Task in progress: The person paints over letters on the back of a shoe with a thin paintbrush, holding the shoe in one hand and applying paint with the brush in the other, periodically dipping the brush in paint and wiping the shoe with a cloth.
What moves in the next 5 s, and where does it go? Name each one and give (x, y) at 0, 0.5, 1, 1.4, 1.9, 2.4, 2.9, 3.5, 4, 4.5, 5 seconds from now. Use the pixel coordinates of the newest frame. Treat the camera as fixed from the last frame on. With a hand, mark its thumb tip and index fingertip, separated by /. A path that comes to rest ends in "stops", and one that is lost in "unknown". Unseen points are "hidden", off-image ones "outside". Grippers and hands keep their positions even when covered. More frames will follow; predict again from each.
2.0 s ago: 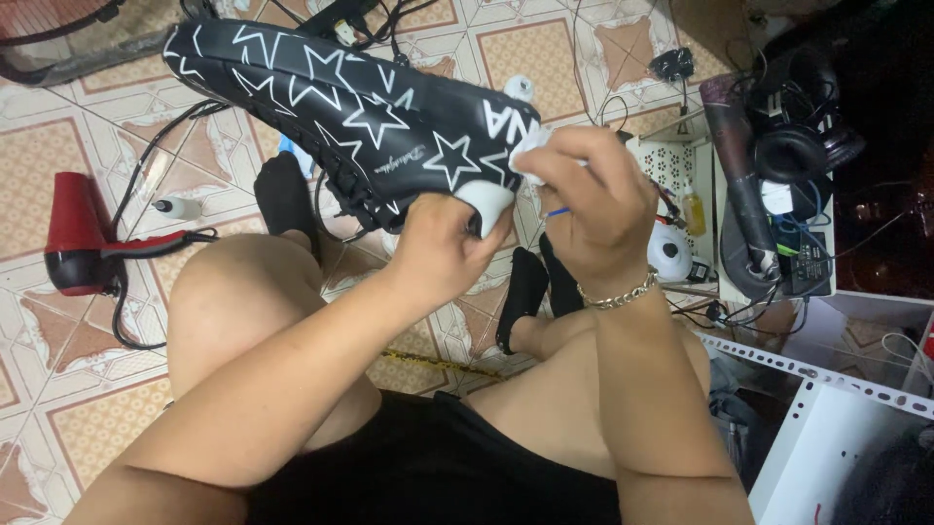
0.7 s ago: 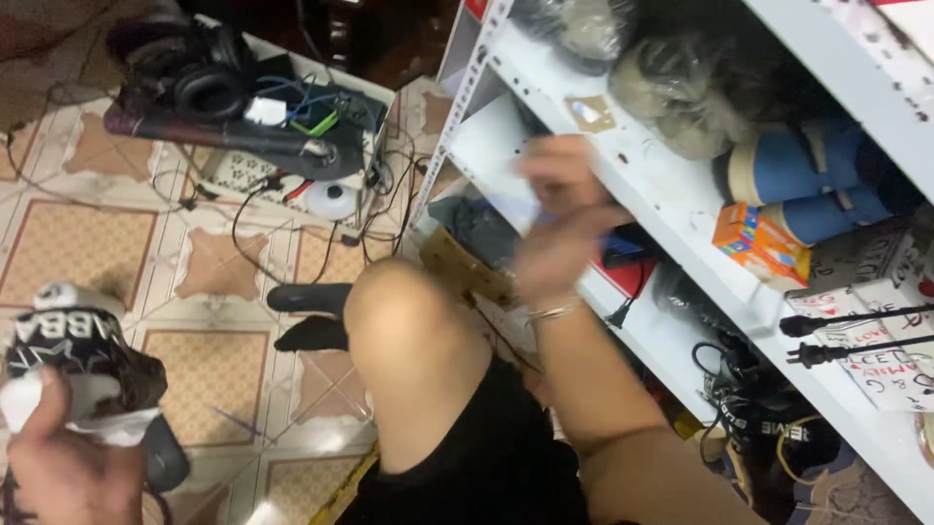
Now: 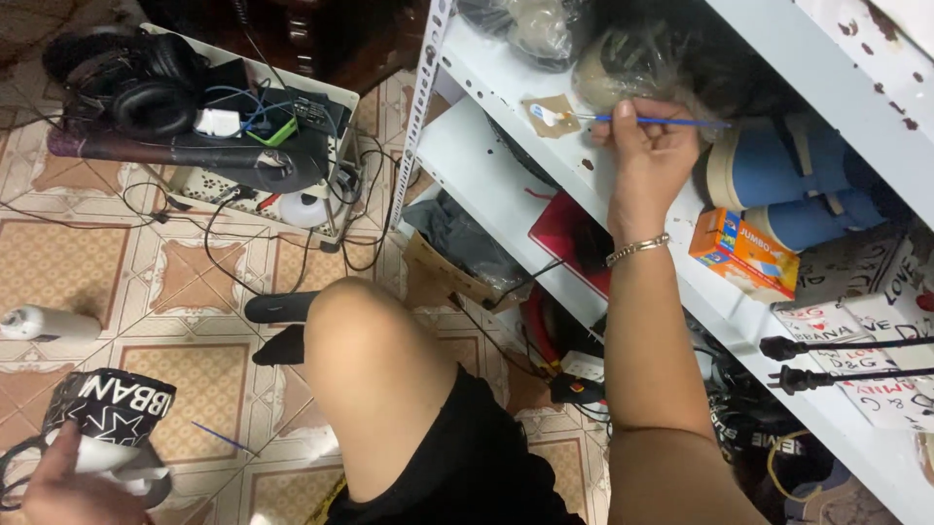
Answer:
black sneaker with white stars and lettering: (102, 426) (105, 417) (93, 426) outside outside outside outside stops
thin blue paintbrush with orange bristles: (645, 121) (644, 125) (665, 110) (173, 244) outside outside outside outside outside outside outside
left hand: (72, 435)/(99, 418) (70, 439)/(85, 411) (89, 481)/(75, 459) outside/(32, 501) outside outside outside outside outside outside outside
right hand: (626, 106)/(643, 104) (616, 114)/(632, 114) (646, 93)/(654, 105) (152, 245)/(175, 224) outside outside outside outside outside outside outside

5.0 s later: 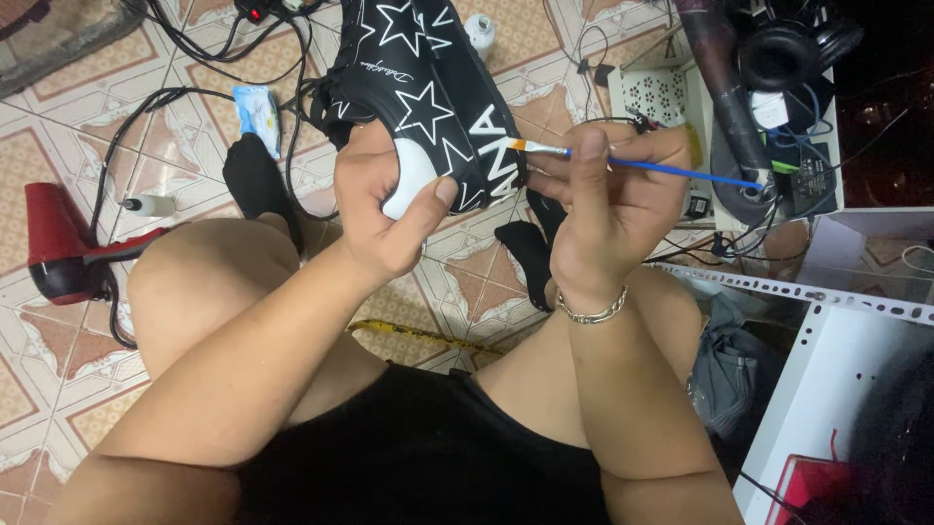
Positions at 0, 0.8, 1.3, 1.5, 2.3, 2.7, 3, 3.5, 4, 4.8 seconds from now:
thin blue paintbrush with orange bristles: (635, 163) (630, 163) (622, 183) (622, 180) (624, 179) (628, 183) (622, 186) (638, 183) (626, 188) (639, 185)
right hand: (594, 140)/(617, 155) (591, 138)/(615, 152) (567, 159)/(601, 175) (560, 155)/(597, 168) (569, 154)/(605, 166) (570, 157)/(606, 169) (563, 160)/(595, 178) (586, 152)/(620, 162) (565, 158)/(603, 173) (587, 152)/(621, 166)

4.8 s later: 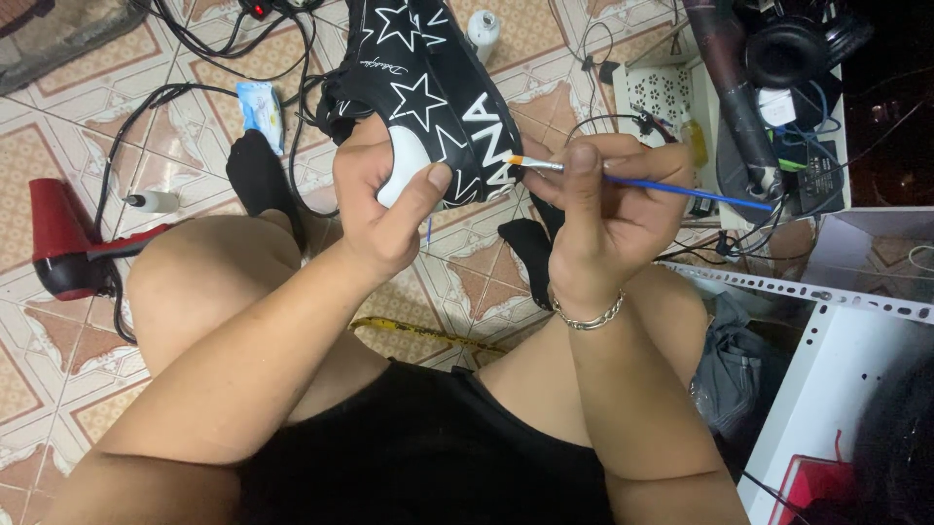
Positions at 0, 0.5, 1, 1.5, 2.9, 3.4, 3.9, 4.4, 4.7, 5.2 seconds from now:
black sneaker with white stars and lettering: (419, 95) (423, 97) (427, 95) (451, 99) hidden hidden (462, 168) (433, 168) (437, 165) (444, 156)
thin blue paintbrush with orange bristles: (638, 182) (646, 184) (662, 182) (869, 301) outside outside outside (636, 163) (611, 177) (597, 186)
left hand: (440, 173)/(443, 183) (442, 176)/(444, 187) (446, 174)/(449, 181) (467, 137)/(452, 78) unknown
right hand: (585, 149)/(620, 163) (599, 154)/(629, 164) (624, 156)/(648, 161) (867, 277)/(887, 291) outside outside outside (607, 149)/(632, 145) (564, 166)/(592, 169) (541, 171)/(569, 175)

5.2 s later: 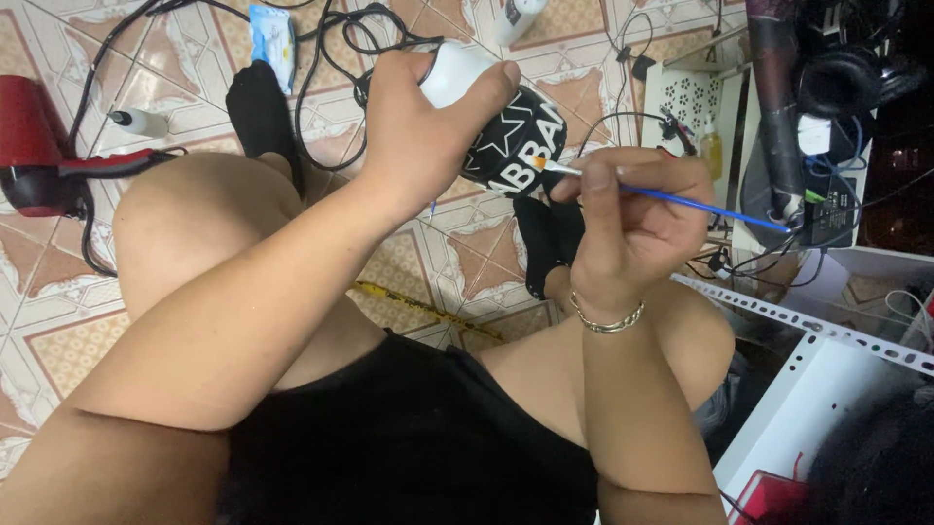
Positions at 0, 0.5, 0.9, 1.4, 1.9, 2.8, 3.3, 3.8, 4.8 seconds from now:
thin blue paintbrush with orange bristles: (660, 194) (654, 194) (654, 196) (665, 195) (665, 197) (654, 202) (660, 201) (670, 208) (683, 209)
right hand: (601, 162)/(629, 174) (591, 163)/(622, 177) (592, 162)/(624, 179) (603, 161)/(636, 172) (604, 160)/(634, 177) (587, 167)/(620, 184) (593, 169)/(626, 186) (605, 171)/(635, 188) (614, 170)/(647, 187)

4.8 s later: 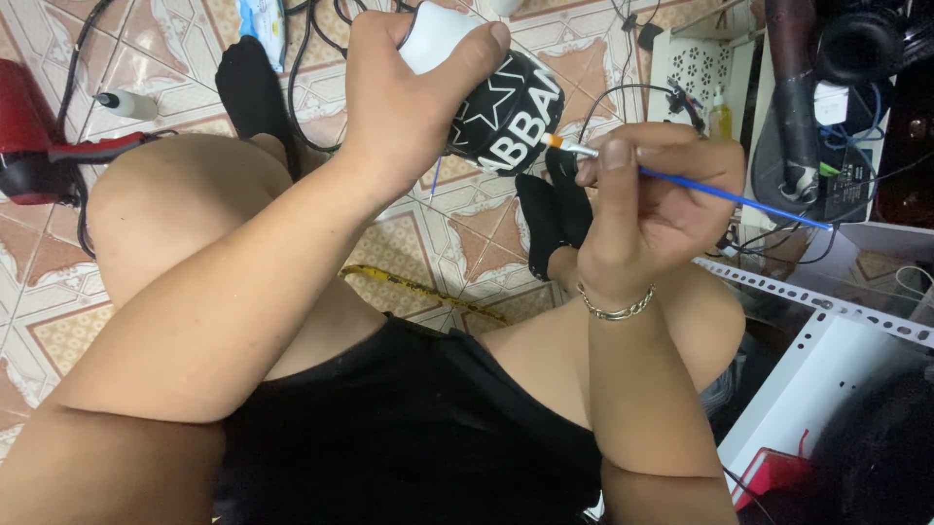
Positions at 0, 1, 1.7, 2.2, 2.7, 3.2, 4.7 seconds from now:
left hand: (497, 37)/(463, 63) (496, 36)/(469, 64) (497, 41)/(457, 56) (499, 61)/(480, 85) (504, 72)/(483, 100) stops

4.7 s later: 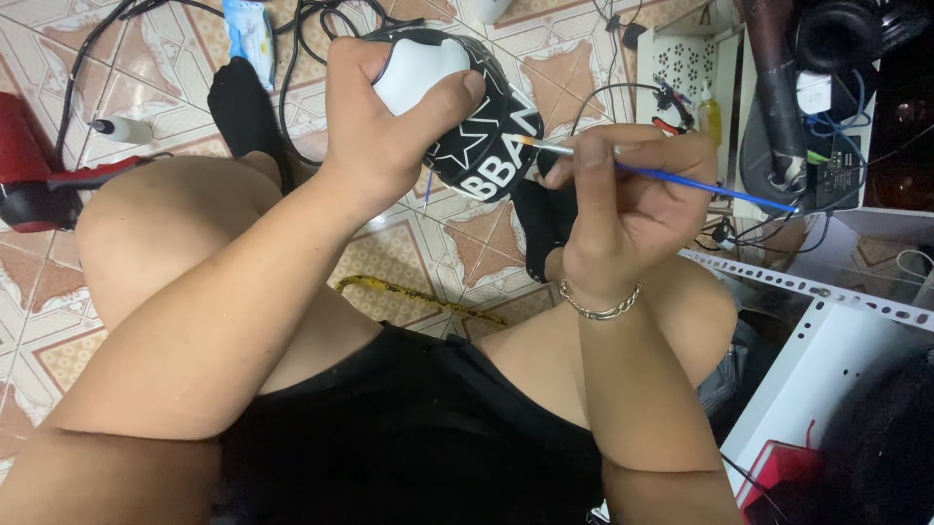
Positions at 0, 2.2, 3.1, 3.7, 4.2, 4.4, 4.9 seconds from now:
black sneaker with white stars and lettering: (458, 114) (392, 138) (472, 130) (464, 118) (460, 117) stops
thin blue paintbrush with orange bristles: (654, 174) outside (673, 168) (633, 195) (624, 190) (620, 186) (621, 182)
left hand: (476, 86)/(457, 114) (340, 109)/(356, 87) (455, 121)/(444, 91) (464, 101)/(461, 102) (455, 99)/(455, 99) (455, 96)/(452, 97) (455, 92)/(448, 91)
right hand: (592, 140)/(629, 156) outside (642, 140)/(659, 153) (573, 160)/(610, 170) (558, 152)/(596, 163) (555, 150)/(589, 170) (563, 148)/(594, 170)

